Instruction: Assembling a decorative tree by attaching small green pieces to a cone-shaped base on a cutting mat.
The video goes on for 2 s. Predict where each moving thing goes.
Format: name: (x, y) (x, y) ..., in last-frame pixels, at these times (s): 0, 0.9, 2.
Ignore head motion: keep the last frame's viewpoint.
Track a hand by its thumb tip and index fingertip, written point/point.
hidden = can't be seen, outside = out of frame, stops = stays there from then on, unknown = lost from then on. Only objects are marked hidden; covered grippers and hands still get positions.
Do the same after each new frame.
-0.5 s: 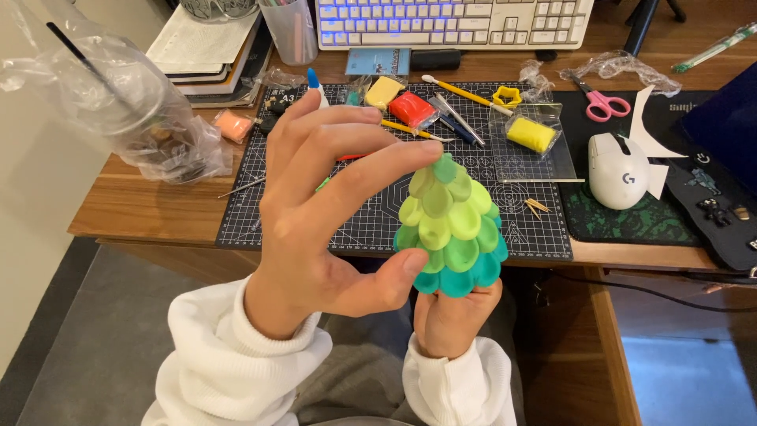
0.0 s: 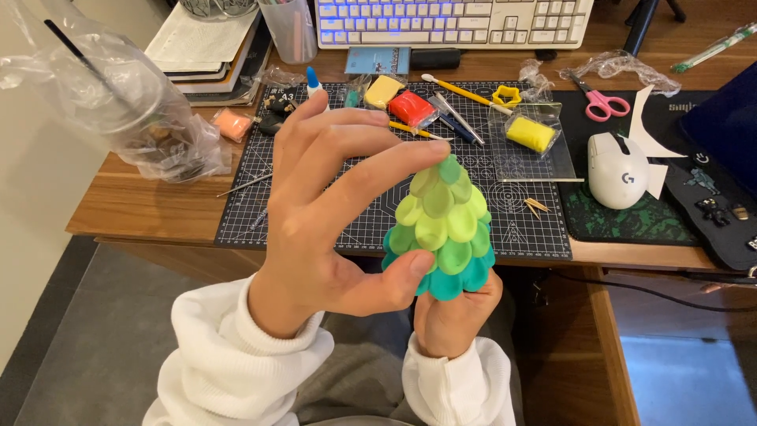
right hand: (429, 249)/(447, 212) (406, 230)/(413, 218) (433, 251)/(434, 247)

